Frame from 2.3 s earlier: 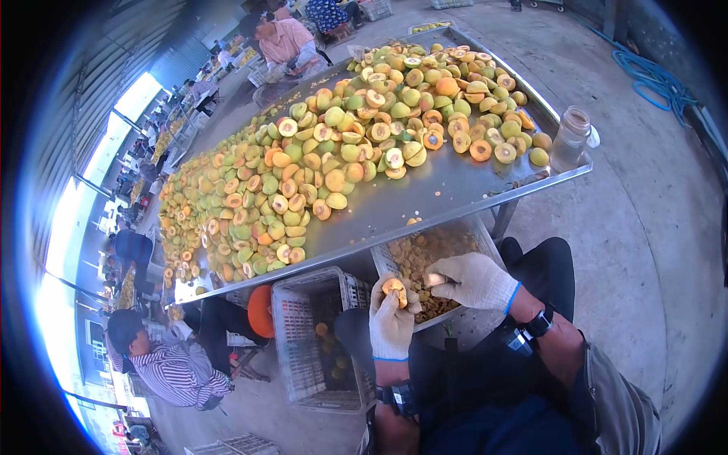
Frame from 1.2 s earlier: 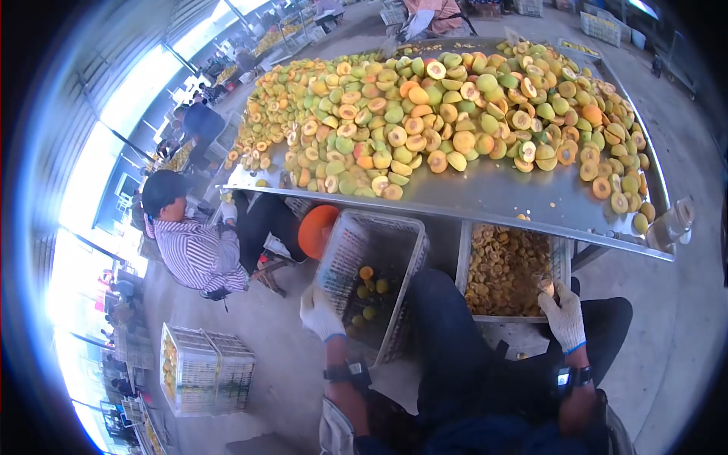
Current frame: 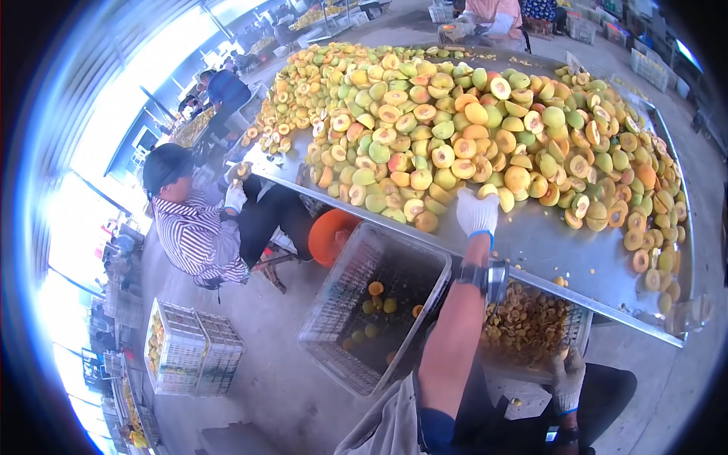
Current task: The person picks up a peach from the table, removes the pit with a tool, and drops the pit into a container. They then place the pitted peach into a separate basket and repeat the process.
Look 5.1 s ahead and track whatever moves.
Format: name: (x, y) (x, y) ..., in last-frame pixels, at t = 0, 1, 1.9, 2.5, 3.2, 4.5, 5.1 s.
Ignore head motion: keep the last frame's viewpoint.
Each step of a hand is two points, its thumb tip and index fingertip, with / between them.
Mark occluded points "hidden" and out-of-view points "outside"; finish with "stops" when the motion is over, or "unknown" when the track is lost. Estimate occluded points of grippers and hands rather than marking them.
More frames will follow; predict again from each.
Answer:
metal pitting tool: (562, 355) (544, 352) (538, 351) (552, 354) (540, 361) (534, 365) (530, 374)
yellow-orange peach half: (468, 193) (530, 328) (527, 336) (538, 344) (518, 341) (532, 351) (532, 356)
left hand: (494, 193)/(475, 194) (527, 314)/(537, 311) (513, 315)/(535, 314) (532, 333)/(546, 327) (504, 320)/(524, 321) (519, 328)/(542, 330) (524, 329)/(544, 341)
right hand: (557, 354)/(558, 356) (543, 364)/(548, 360) (536, 359)/(543, 347) (538, 365)/(543, 361) (533, 376)/(542, 368) (529, 376)/(536, 363) (523, 384)/(519, 382)

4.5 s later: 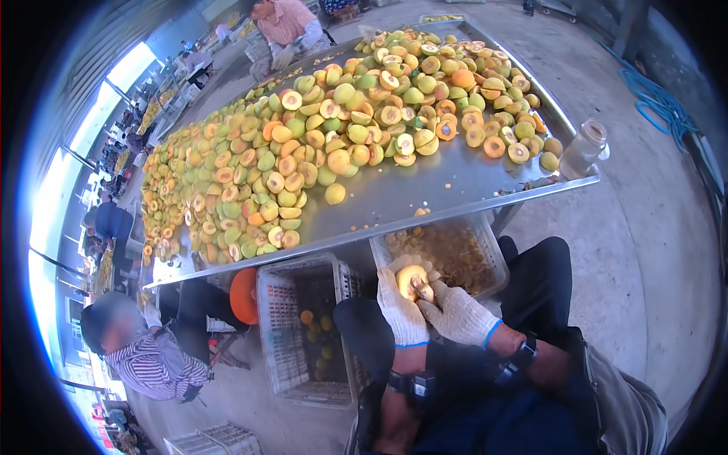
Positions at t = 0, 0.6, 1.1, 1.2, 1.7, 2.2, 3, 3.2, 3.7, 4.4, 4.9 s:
metal pitting tool: (424, 290) (425, 300) (429, 308) (432, 311) (440, 313) (448, 290) (466, 258) (465, 259) (459, 253) (461, 263) (456, 269)
yellow-orange peach half: (412, 281) (411, 283) (418, 288) (420, 291) (432, 295) (423, 272) hidden hidden hidden hidden hidden
yellow peach half: (334, 193) (334, 193) (334, 193) (334, 193) (334, 193) (334, 193) (334, 193) (338, 189) (398, 211) (445, 257) (443, 261)
left hand: (378, 270)/(406, 260) (381, 268)/(413, 267) (391, 270)/(424, 277) (389, 271)/(428, 277) (428, 276)/(448, 295) (405, 254)/(434, 260) (313, 200)/(306, 196) (337, 185)/(329, 182) (388, 200)/(399, 193) (421, 244)/(445, 237) (431, 243)/(445, 239)
right hand: (421, 301)/(429, 288) (421, 310)/(425, 311) (424, 321)/(429, 330) (429, 325)/(429, 333) (440, 326)/(437, 335) (453, 301)/(457, 316) (465, 264)/(466, 283) (465, 263)/(466, 281) (463, 259)/(457, 269) (464, 272)/(467, 267) (456, 279)/(459, 277)

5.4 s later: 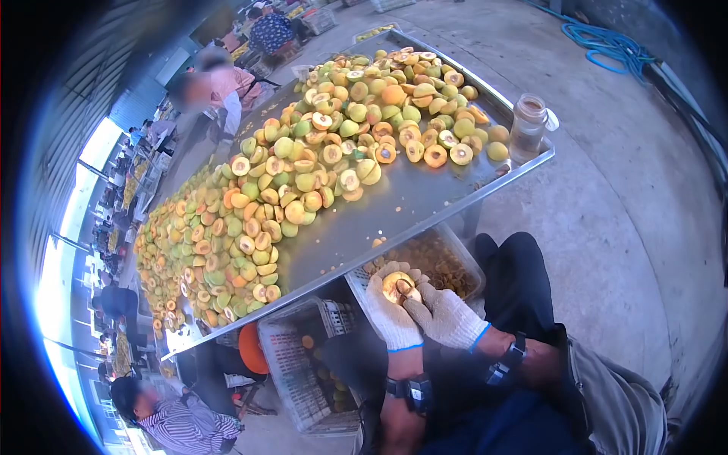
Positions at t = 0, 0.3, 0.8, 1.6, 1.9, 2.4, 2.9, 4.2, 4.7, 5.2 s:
metal pitting tool: (411, 292) (408, 298) (410, 310) (433, 281) (423, 282) (425, 276) (431, 280) (414, 288) (414, 294) (416, 303)
pale green peach half: (349, 180) (349, 180) (349, 180) (349, 180) (349, 180) (349, 175) hidden (400, 281) (403, 286) (406, 293)
left hand: (375, 276)/(395, 266) (370, 278)/(395, 270) (371, 276)/(411, 286) (273, 327)/(271, 323) (290, 266)/(284, 261) (353, 179)/(337, 176) (356, 201)/(346, 190) (374, 271)/(398, 265) (373, 271)/(400, 269) (383, 267)/(418, 285)
right hand: (408, 299)/(418, 295) (407, 306)/(412, 304) (407, 316)/(415, 334) (436, 284)/(442, 307) (428, 283)/(437, 309) (428, 283)/(435, 297) (428, 288)/(433, 301) (414, 294)/(418, 289) (413, 300)/(419, 294) (414, 310)/(421, 322)

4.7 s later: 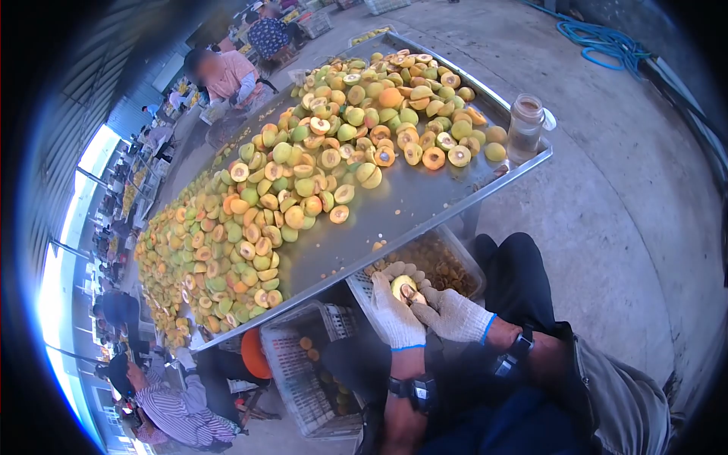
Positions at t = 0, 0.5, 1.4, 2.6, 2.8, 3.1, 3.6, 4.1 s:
metal pitting tool: (415, 297) (417, 305) (425, 308) (428, 277) (430, 283) (424, 284) (420, 291) (411, 296)
pale green peach half: (404, 289) (407, 296) (417, 300) hidden hidden hidden hidden hidden
small yellow peach half: (339, 214) (339, 214) (339, 214) (339, 214) (340, 212) (348, 207) (394, 287) (398, 294)
left hand: (375, 274)/(401, 272) (384, 271)/(419, 288) (400, 272)/(424, 296) (316, 239)/(310, 239) (335, 211)/(325, 220) (354, 209)/(341, 205) (376, 280)/(387, 267) (375, 289)/(388, 277)
right hand: (414, 303)/(420, 297) (416, 312)/(422, 324) (429, 312)/(453, 327) (433, 276)/(438, 305) (434, 283)/(435, 304) (430, 285)/(433, 304) (424, 295)/(428, 297) (416, 303)/(415, 290)

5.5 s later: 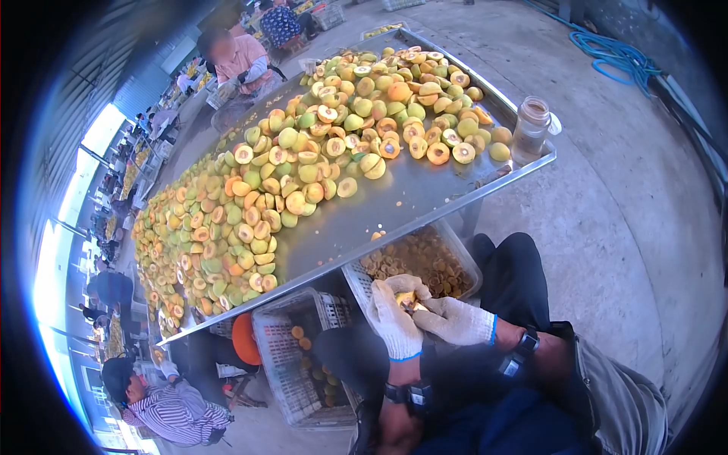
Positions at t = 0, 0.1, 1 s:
left hand: (374, 283)/(409, 287) (377, 283)/(413, 290) (386, 270)/(419, 280)
right hand: (415, 317)/(418, 321) (419, 315)/(427, 334) (431, 307)/(442, 329)

